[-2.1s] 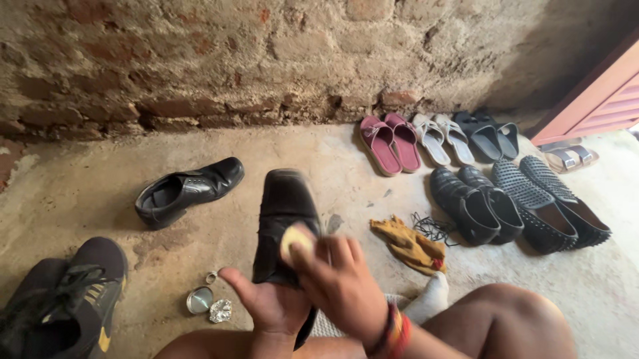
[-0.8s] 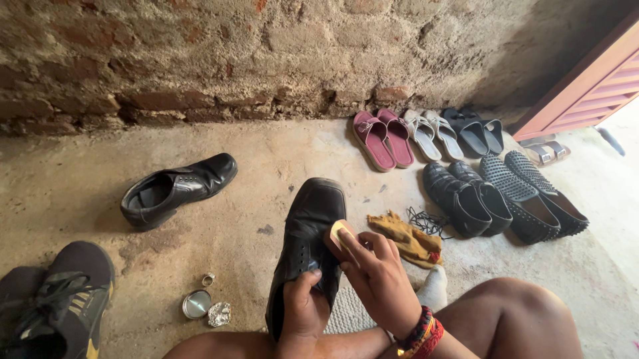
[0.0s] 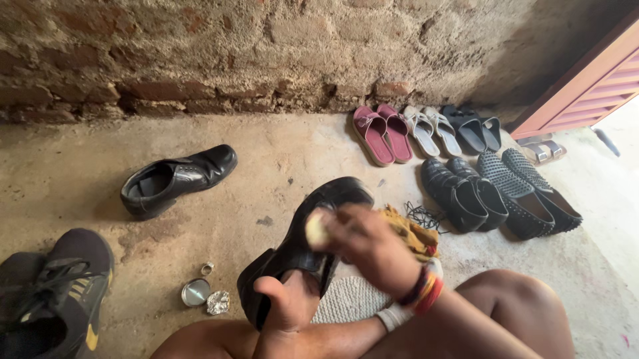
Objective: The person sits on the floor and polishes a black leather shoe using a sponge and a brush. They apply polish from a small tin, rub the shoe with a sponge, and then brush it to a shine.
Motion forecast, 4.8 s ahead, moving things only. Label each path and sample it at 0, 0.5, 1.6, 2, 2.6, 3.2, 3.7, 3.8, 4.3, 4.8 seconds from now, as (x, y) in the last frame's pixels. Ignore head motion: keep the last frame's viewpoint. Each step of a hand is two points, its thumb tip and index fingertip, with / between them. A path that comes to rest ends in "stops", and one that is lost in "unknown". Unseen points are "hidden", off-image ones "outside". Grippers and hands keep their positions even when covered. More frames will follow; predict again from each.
black leather shoe: (300, 249) (294, 255) (301, 224) (305, 224) (303, 225) (294, 236) (286, 234) (299, 221) (301, 219) (297, 216)
wooden shoe brush: (327, 234) (320, 257) (268, 250) (275, 245) (267, 255) (330, 189) (316, 197) (277, 248) (276, 253) (275, 247)
left hand: (256, 288)/(321, 238) (353, 303)/(346, 254) (323, 245)/(312, 226) (322, 245)/(312, 230) (323, 244)/(315, 232) (320, 243)/(310, 229) (318, 240)/(314, 233) (318, 242)/(314, 235) (307, 244)/(296, 237) (311, 243)/(305, 233)
right hand: (331, 257)/(322, 223) (342, 265)/(326, 249) (281, 257)/(262, 252) (280, 247)/(273, 237) (280, 255)/(269, 249) (318, 204)/(310, 192) (319, 209)/(312, 197) (288, 243)/(279, 231) (290, 247)/(280, 229) (291, 235)/(279, 222)

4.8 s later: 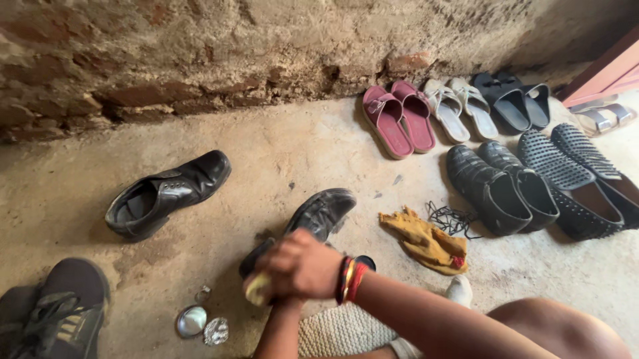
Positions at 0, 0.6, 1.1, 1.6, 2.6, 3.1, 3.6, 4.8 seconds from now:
black leather shoe: (303, 225) (292, 242) (293, 239) (288, 227) (285, 246) (284, 257) (289, 252) (281, 253)
wooden shoe brush: (266, 283) (397, 192) (408, 212) (335, 227) (302, 199) (273, 240) (270, 235) (278, 241)
left hand: (318, 257)/(313, 243) (317, 252)/(309, 229) (323, 264)/(306, 229) (241, 239)/(301, 219) (317, 253)/(310, 224) (330, 252)/(319, 231) (325, 246)/(315, 228) (323, 242)/(303, 239)
right hand: (285, 267)/(269, 253) (394, 202)/(389, 170) (407, 207)/(401, 178) (328, 235)/(327, 205) (307, 216)/(288, 194) (270, 257)/(254, 254) (268, 256)/(253, 255) (292, 255)/(274, 254)

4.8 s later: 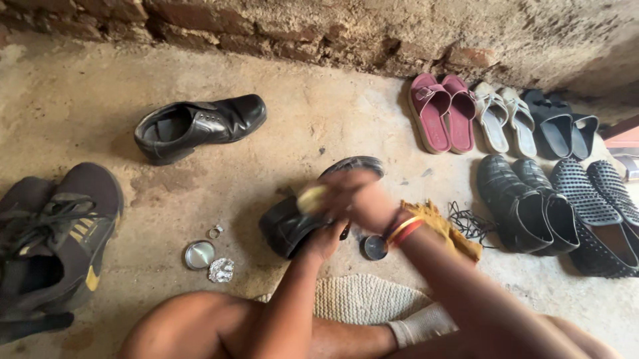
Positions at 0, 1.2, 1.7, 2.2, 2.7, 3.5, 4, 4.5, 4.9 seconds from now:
black leather shoe: (310, 214) (328, 200) (370, 191) (594, 333) outside (312, 240) (320, 224) (324, 228) (321, 220)
wooden shoe brush: (321, 197) (280, 253) (512, 268) outside outside (350, 320) (361, 295) (346, 177) (339, 282)
left hand: (355, 213)/(332, 206) (346, 217)/(332, 206) (330, 191)/(358, 154) outside/(612, 272) outside/(492, 292) (257, 242)/(305, 231) (312, 227)/(316, 223) (311, 222)/(322, 227) (299, 215)/(334, 233)
right hand: (331, 215)/(316, 210) (303, 268)/(286, 252) (550, 255)/(529, 226) outside outside (343, 336)/(346, 296) (346, 308)/(363, 273) (334, 184)/(340, 165) (334, 300)/(337, 268)

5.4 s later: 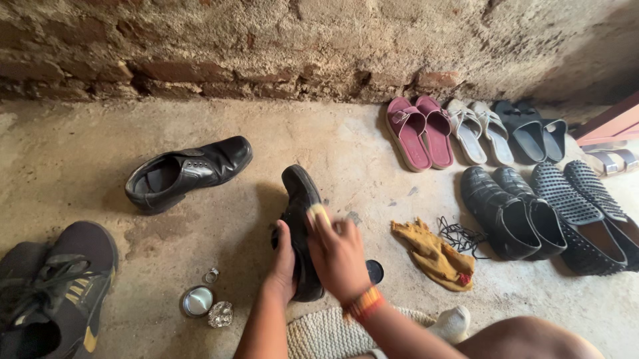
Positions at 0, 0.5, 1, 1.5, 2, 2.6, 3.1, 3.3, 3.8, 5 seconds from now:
black leather shoe: (301, 231) (310, 233) (312, 231) (308, 233) (307, 248) (302, 229) (313, 232) (319, 228) (304, 248) (289, 270)
wooden shoe brush: (321, 227) (299, 157) (325, 194) (327, 209) (296, 178) (321, 227) (428, 278) (440, 249) (443, 246) (387, 276)
left hand: (278, 223)/(309, 231) (301, 227)/(302, 232) (299, 225)/(305, 230) (293, 224)/(304, 231) (279, 227)/(302, 221) (276, 224)/(311, 223) (311, 228)/(309, 242) (334, 276)/(318, 272) (282, 241)/(291, 223) (248, 275)/(273, 212)
right hand: (312, 242)/(315, 214) (293, 162)/(291, 159) (315, 204)/(311, 184) (322, 221)/(316, 197) (287, 186)/(287, 176) (310, 241)/(315, 209) (421, 263)/(416, 240) (443, 230)/(431, 208) (456, 223)/(437, 212) (390, 286)/(377, 267)

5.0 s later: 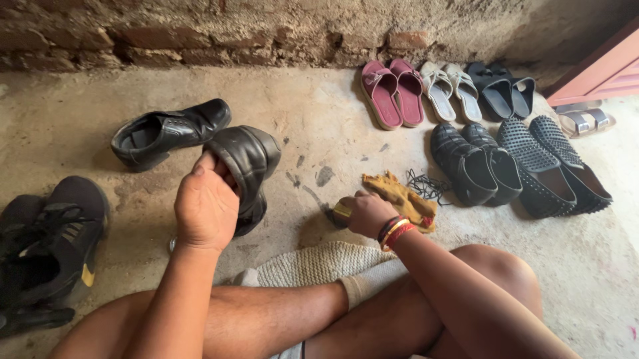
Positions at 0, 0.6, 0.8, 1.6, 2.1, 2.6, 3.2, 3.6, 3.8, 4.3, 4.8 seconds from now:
black leather shoe: (243, 175) (238, 166) (245, 168) (246, 174) (257, 192) (268, 183) (292, 176) (296, 173) (296, 173) (308, 150) (301, 149)
wooden shoe brush: (349, 211) (349, 215) (350, 209) (367, 217) (358, 254) (361, 260) (364, 266) (360, 265) stops
left hand: (203, 165)/(232, 133) (174, 162)/(219, 141) (161, 164)/(216, 145) (186, 144)/(238, 147) (220, 154)/(253, 168) (247, 125)/(278, 156) (309, 130)/(303, 144) (303, 121)/(305, 138) (301, 118)/(305, 137) (315, 186)/(321, 101) (305, 171)/(319, 102)
right hand: (352, 219)/(341, 204) (353, 219)/(342, 202) (353, 219)/(344, 199) (360, 213)/(344, 186) (349, 253)/(326, 222) (351, 261)/(325, 230) (355, 272)/(327, 238) (353, 269)/(321, 216) (352, 271)/(321, 217) (350, 272)/(319, 227) (349, 268)/(320, 226)

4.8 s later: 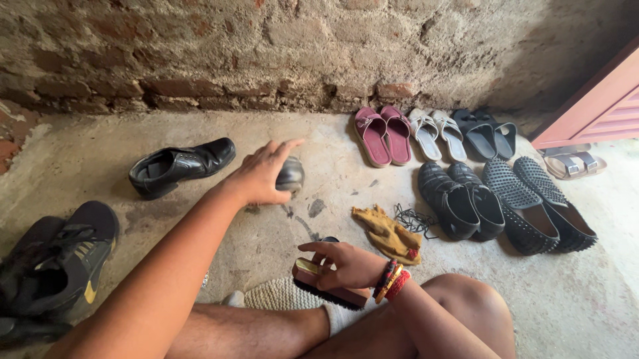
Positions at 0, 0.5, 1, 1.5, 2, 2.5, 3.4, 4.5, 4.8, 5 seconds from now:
black leather shoe: (285, 178) (279, 166) (279, 159) (277, 160) (277, 160) (275, 188) (272, 188) (260, 226) (243, 233) (237, 234)
wooden shoe brush: (330, 284) (329, 283) (332, 283) (332, 283) (331, 284) (333, 281) (334, 279) (313, 240) (273, 235) (266, 207)
left hand: (288, 198)/(301, 140) (291, 176)/(276, 140) (292, 166)/(267, 141) (282, 156)/(256, 133) (286, 184)/(276, 145) (269, 226)/(271, 222) (272, 228)/(267, 222) (250, 214)/(276, 206) (229, 228)/(291, 210) (231, 242)/(289, 214)
right hand: (322, 287)/(299, 247) (322, 287)/(299, 247) (324, 286)/(300, 246) (324, 286)/(301, 246) (324, 289)/(299, 247) (326, 286)/(301, 248) (325, 285)/(303, 247) (316, 243)/(309, 201) (274, 252)/(261, 216) (265, 223)/(258, 192)

